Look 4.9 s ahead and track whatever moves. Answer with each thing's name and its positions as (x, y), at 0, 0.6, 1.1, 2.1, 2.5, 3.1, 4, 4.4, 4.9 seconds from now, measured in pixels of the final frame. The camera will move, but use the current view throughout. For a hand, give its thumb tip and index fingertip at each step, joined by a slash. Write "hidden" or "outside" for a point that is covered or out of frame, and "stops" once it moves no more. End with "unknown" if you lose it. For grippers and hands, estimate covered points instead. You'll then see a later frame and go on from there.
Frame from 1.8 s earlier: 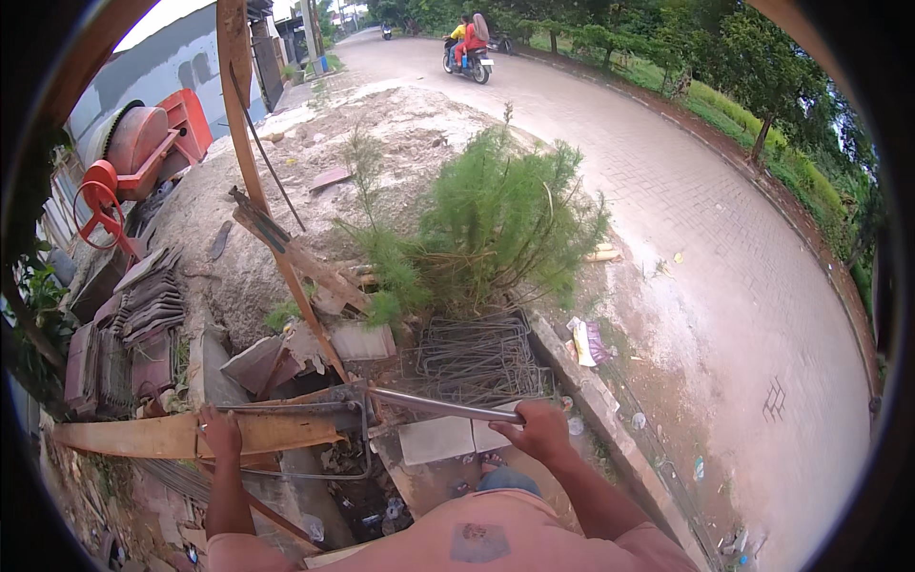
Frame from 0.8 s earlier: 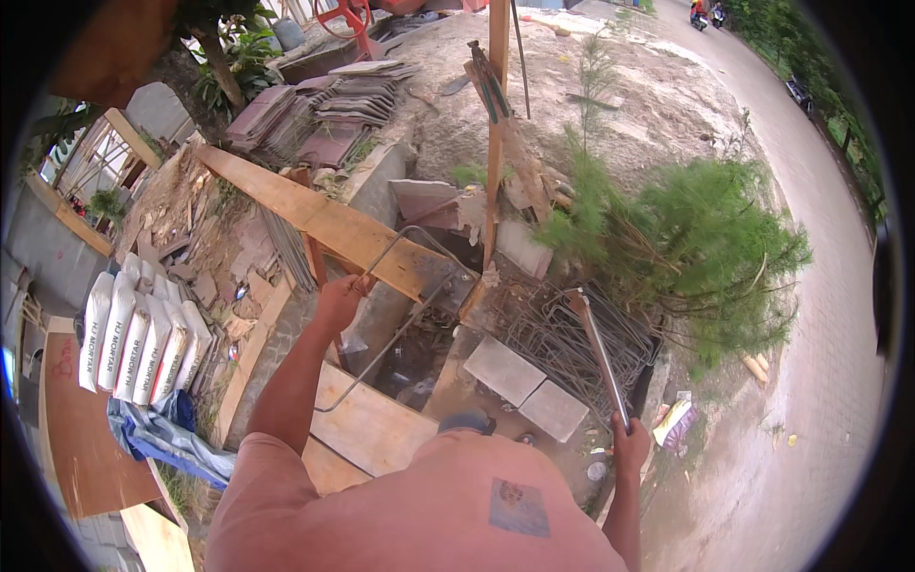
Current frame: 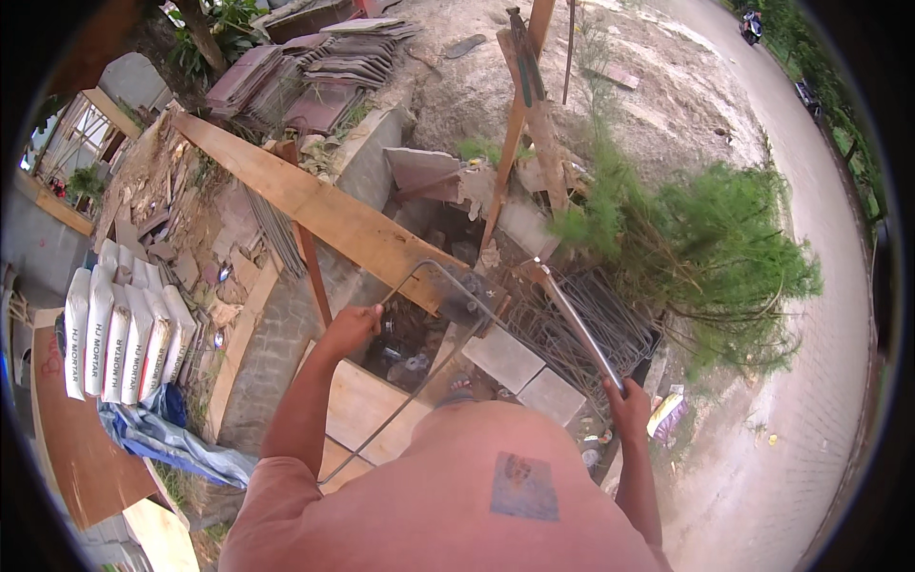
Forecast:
steel pipe rebar bending lever: (579, 329) (567, 367) (548, 365) (625, 294) (586, 321) (579, 337) (587, 280) (589, 281) (577, 265)
right hand: (607, 381)/(620, 396) (616, 406)/(637, 409) (590, 410)/(613, 413) (645, 291)/(663, 259) (636, 332)/(664, 334) (620, 361)/(641, 364) (625, 238)/(633, 239) (625, 239)/(631, 239) (620, 234)/(626, 232)

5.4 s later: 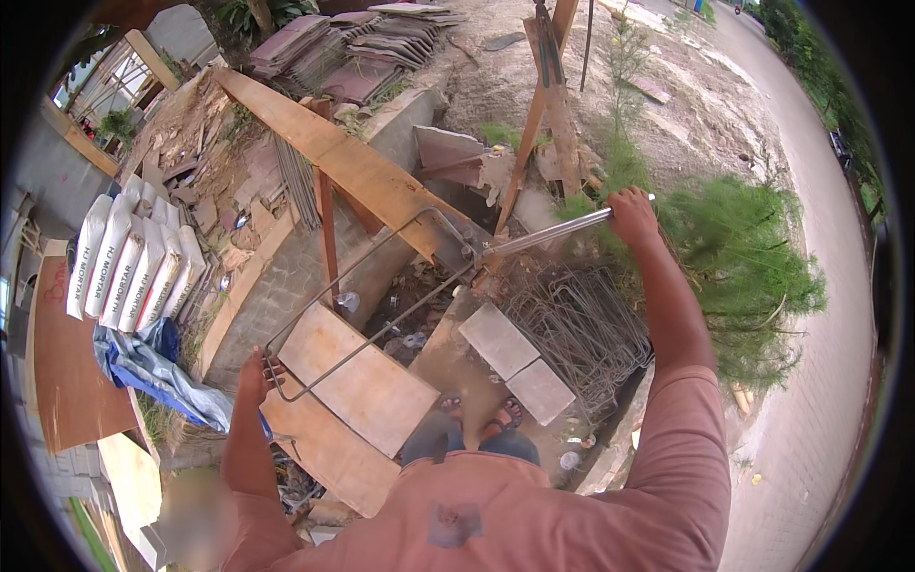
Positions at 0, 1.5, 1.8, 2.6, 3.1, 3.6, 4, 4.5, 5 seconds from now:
steel pipe rebar bending lever: (562, 229) (538, 319) (552, 311) (528, 330) (519, 335) (611, 329) (596, 501) (588, 514) (602, 454)
rectangular rebar stirrup: (380, 333) (395, 316) (394, 321) (391, 293) (401, 310) (403, 384) (542, 441) hidden hidden
left hand: (256, 345)/(270, 353) (288, 310)/(297, 323) (283, 317)/(293, 329) (279, 306)/(288, 318) (266, 324)/(276, 335) (186, 449)/(206, 434) (519, 367)/(509, 379) (670, 350)/(646, 323) (462, 417)/(452, 402)
right hand: (611, 213)/(614, 208) (560, 377)/(581, 388) (575, 365)/(598, 370) (548, 397)/(562, 400) (528, 403)/(545, 410) (606, 393)/(610, 396) (593, 520)/(593, 522) (575, 543)/(576, 546) (603, 477)/(606, 482)

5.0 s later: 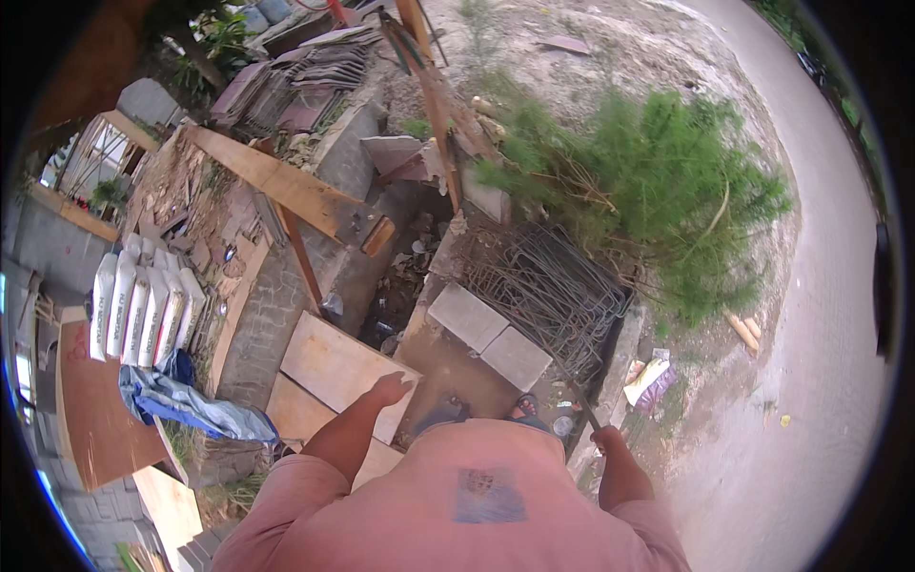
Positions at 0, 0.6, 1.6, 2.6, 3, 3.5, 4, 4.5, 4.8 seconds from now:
steel pipe rebar bending lever: (588, 413) (435, 345) (292, 169) (334, 163) (322, 166) (312, 171) (299, 166) (229, 219) (231, 211)
long steel rebar rod: hidden hidden hidden (280, 225) (274, 231) (254, 225) (222, 236) (187, 221) (194, 184)
left hand: (421, 382)/(415, 371) (390, 485)/(388, 485) (318, 416)/(324, 421) (303, 265)/(308, 268) (287, 261)/(292, 262) (266, 283)/(276, 287) (252, 324)/(262, 330) (238, 297)/(248, 302) (259, 282)/(270, 286)
right hand: (592, 438)/(597, 442) (459, 357)/(478, 369) (320, 184)/(315, 169) (321, 186)/(331, 166) (313, 186)/(321, 166) (320, 189)/(322, 170) (315, 174)/(320, 165) (232, 243)/(239, 241) (233, 229)/(239, 227)

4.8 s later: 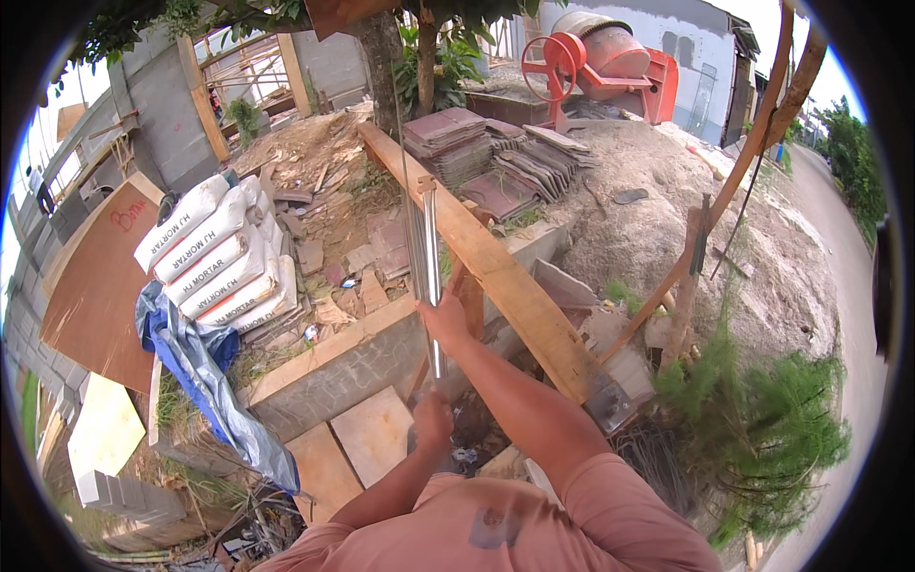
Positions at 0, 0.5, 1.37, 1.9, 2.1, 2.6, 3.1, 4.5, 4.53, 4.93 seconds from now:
steel pipe rebar bending lever: (433, 279) (627, 365) (694, 471) (688, 508) (685, 508) (684, 511) (669, 520) (674, 458) (674, 456) (670, 420)
long steel rebar rod: (409, 214) (496, 299) (617, 424) (613, 424) (609, 422) (610, 424) (609, 427) (601, 433) stops
left hand: (434, 387)/(446, 400) (478, 433)/(484, 427) (561, 325)/(540, 305) (569, 331)/(545, 307) (570, 331)/(547, 308) (571, 333)/(554, 313) (566, 336)/(550, 316) (559, 339)/(547, 313) (559, 339)/(546, 313) unknown
right hand: (424, 301)/(432, 303) (599, 400)/(604, 405) (674, 520)/(684, 522) (663, 548)/(680, 544) (662, 544)/(675, 544) (665, 542)/(676, 545) (665, 546)/(672, 553) (700, 463)/(708, 462) (702, 455)/(709, 454) (701, 408)/(700, 405)

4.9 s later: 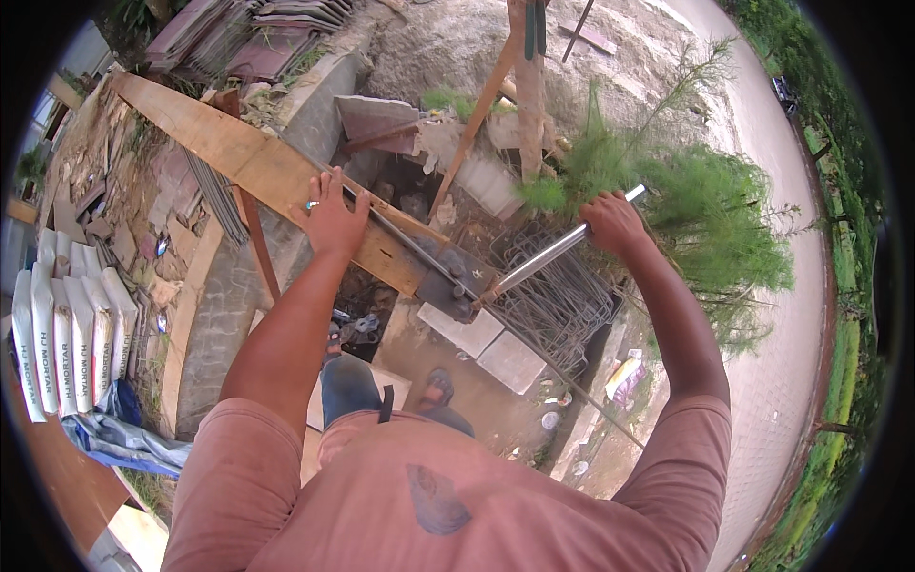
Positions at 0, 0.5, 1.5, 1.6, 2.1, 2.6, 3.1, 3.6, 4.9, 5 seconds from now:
steel pipe rebar bending lever: (555, 249) (545, 252) hidden hidden (524, 186) (538, 310) (538, 322) (557, 328) (552, 296) (545, 292)
long steel rebar rod: (468, 295) (467, 295) (548, 369) (557, 376) (524, 351) (423, 335) (408, 309) (439, 300) (424, 308) (424, 308)
right hand: (593, 228)/(590, 224) (589, 224)/(585, 219) (579, 177)/(583, 165) (576, 173)/(579, 161) (597, 195)/(603, 179) (584, 340)/(599, 330) (585, 360)/(598, 354) (585, 373)/(607, 376) (602, 332)/(614, 329) (610, 325)/(613, 321)

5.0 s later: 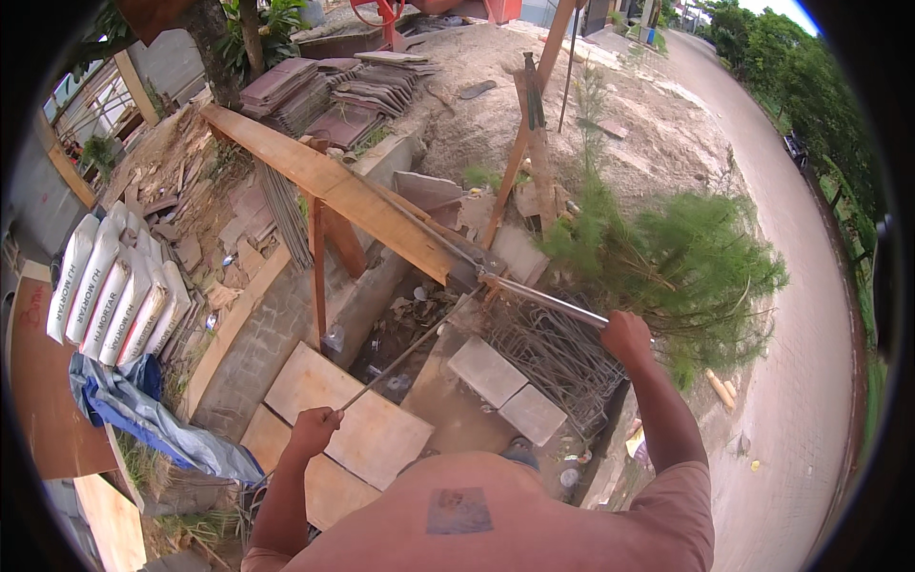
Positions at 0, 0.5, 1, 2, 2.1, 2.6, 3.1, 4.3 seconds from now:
steel pipe rebar bending lever: (555, 303) (545, 313) (592, 208) (621, 163) (608, 133) (557, 225) (566, 287) (572, 319)
long steel rebar rod: (457, 306) (453, 301) (276, 104) (369, 83) (346, 77) (369, 238) (420, 271) (434, 267)
left hand: (342, 413)/(335, 428) (335, 409)/(319, 420) (250, 391)/(257, 413) (267, 394)/(262, 413) (265, 407)/(267, 425) (324, 456)/(319, 475) (324, 399)/(317, 420) (341, 335)/(335, 338)
right hand: (611, 328)/(614, 327) (590, 347)/(596, 346) (586, 277)/(597, 272) (599, 208)/(599, 201) (591, 187)/(591, 175) (567, 276)/(573, 281) (566, 332)/(575, 336) (563, 355)/(572, 360)

